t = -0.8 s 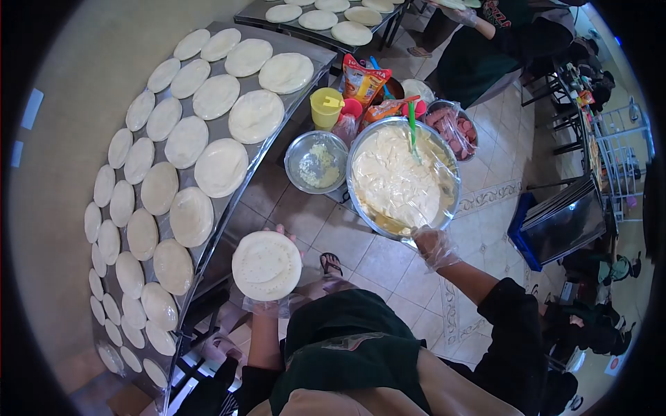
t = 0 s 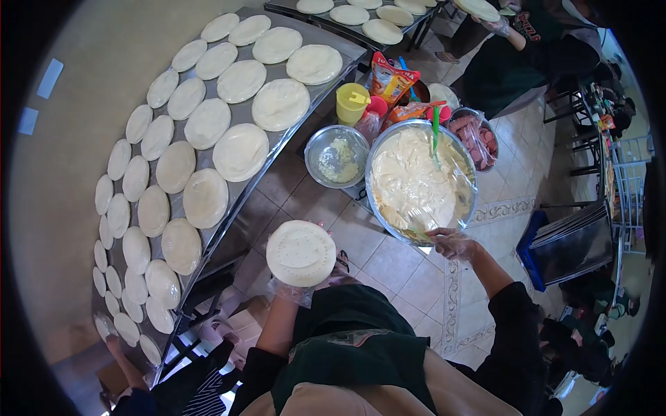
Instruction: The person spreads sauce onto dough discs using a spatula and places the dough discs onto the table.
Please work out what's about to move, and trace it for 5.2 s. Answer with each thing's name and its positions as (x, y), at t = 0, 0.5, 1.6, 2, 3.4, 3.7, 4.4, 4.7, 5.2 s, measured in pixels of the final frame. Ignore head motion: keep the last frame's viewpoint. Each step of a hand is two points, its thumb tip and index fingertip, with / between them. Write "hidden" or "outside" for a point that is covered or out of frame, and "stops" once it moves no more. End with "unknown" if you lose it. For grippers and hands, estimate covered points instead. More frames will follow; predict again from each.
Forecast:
round dough disc: (301, 253) (330, 237) (306, 227) (200, 277) (142, 331) (147, 334) (146, 321) stops
light green spatula: (420, 232) (412, 235) (321, 221) (259, 253) (144, 331) (122, 309) (139, 320) (123, 295) (110, 297)
left hand: (274, 237)/(307, 222) (309, 221)/(334, 211) (283, 213)/(312, 194) (188, 270)/(192, 238) (132, 330)/(130, 309) (148, 333)/(136, 312) (137, 324)/(134, 301) (146, 315)/(137, 298) (135, 323)/(135, 297)
right hand: (432, 237)/(426, 236) (424, 243)/(417, 239) (361, 247)/(351, 237) (321, 265)/(284, 263) (166, 323)/(146, 333) (146, 311)/(129, 315) (158, 306)/(140, 315) (147, 285)/(128, 294) (130, 285)/(115, 297)

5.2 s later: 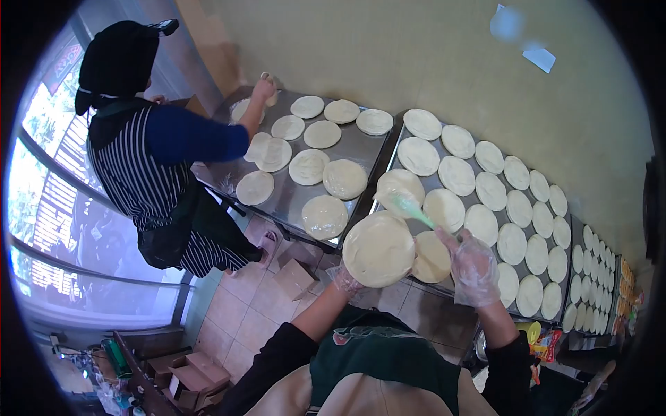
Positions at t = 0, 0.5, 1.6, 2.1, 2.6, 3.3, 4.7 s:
round dough disc: (379, 250) (371, 238) (340, 226) (327, 190) (316, 161) (313, 157) (358, 142)
light green spatula: (416, 212) (384, 266) (381, 253) (369, 175) (348, 181) (351, 145) (406, 136)
left hand: (378, 237)/(402, 231) (378, 239)/(392, 218) (329, 221)/(339, 203) unknown
right hand: (454, 258)/(436, 235) (441, 288)/(421, 269) (430, 279)/(411, 261) (402, 207)/(391, 190) (373, 211)/(363, 192) (372, 181)/(363, 158) (410, 170)/(412, 158)

